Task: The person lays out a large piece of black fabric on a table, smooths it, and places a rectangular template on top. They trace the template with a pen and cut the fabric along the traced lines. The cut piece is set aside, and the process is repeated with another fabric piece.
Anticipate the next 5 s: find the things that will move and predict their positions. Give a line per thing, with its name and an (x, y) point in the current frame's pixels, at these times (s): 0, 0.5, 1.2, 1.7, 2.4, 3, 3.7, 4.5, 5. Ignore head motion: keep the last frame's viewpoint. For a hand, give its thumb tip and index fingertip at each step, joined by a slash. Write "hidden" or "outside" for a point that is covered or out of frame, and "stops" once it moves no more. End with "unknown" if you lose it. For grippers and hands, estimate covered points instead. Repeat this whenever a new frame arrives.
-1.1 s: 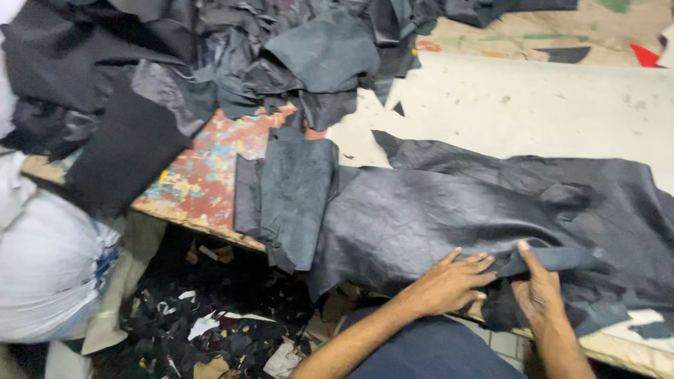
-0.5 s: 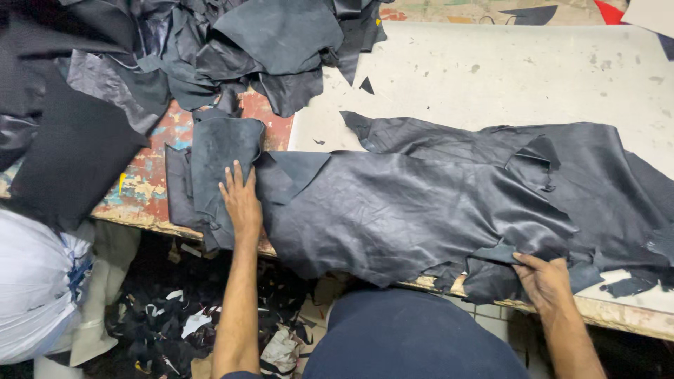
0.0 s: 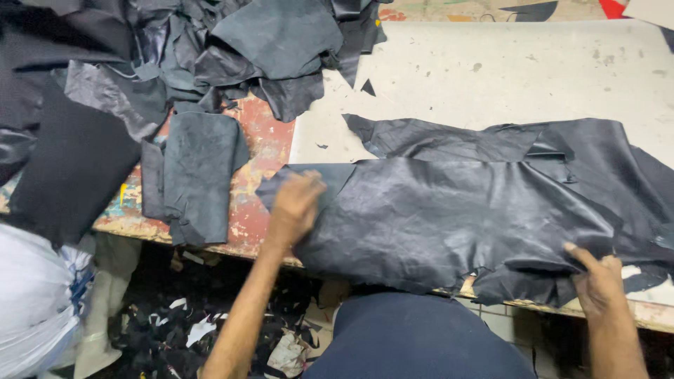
long glossy black leather piece: (437, 223) (423, 220) (414, 221) (383, 218) (336, 201) (234, 171) (253, 165) (232, 140) (232, 140)
folded gray suede-backed leather: (198, 177) (198, 177) (198, 177) (198, 177) (191, 170) (17, 112) (125, 178) (126, 145) (148, 122)
wrinkled black leather piece: hidden hidden hidden hidden hidden hidden hidden (320, 150) (346, 141)
left hand: (314, 204)/(321, 185) (340, 154)/(334, 123) (386, 189)/(363, 156) (487, 302)/(457, 247) (179, 171)/(152, 167) (11, 61)/(5, 56) (242, 206)/(224, 187) (228, 190)/(210, 180) (278, 183)/(272, 174)
right hand: (573, 243)/(580, 233) (576, 223)/(585, 214) (564, 227)/(594, 225) (478, 234)/(478, 200) (363, 212)/(364, 207) (266, 220)/(265, 222) (288, 228)/(287, 184) (414, 139)/(439, 116) (501, 114)/(498, 106)

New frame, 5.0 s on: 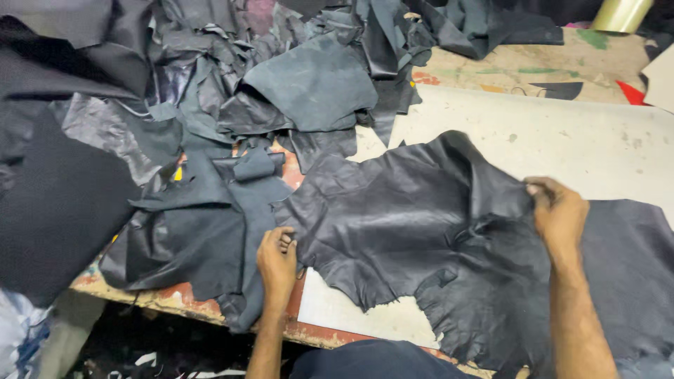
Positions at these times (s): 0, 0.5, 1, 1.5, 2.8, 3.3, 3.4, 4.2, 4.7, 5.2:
wide ragged black leather piece: (537, 290) (537, 290) (537, 290) (537, 290) hidden outside outside outside (513, 237) (517, 245)
wrinkled black leather piece: (395, 216) (366, 234) (368, 231) (390, 227) (390, 271) (251, 231) stops
left hand: (296, 242)/(291, 232) (232, 264)/(217, 249) (249, 248)/(238, 241) (247, 231)/(243, 224) (212, 204)/(204, 193) (358, 244)/(344, 190) (540, 322)/(559, 224) outside (416, 227)/(404, 221) (379, 226)/(377, 224)
right hand: (536, 190)/(532, 181) (539, 207)/(545, 197) (509, 195)/(521, 192) (525, 191)/(528, 180) outside outside outside outside (592, 267)/(622, 227) (631, 271)/(659, 241)

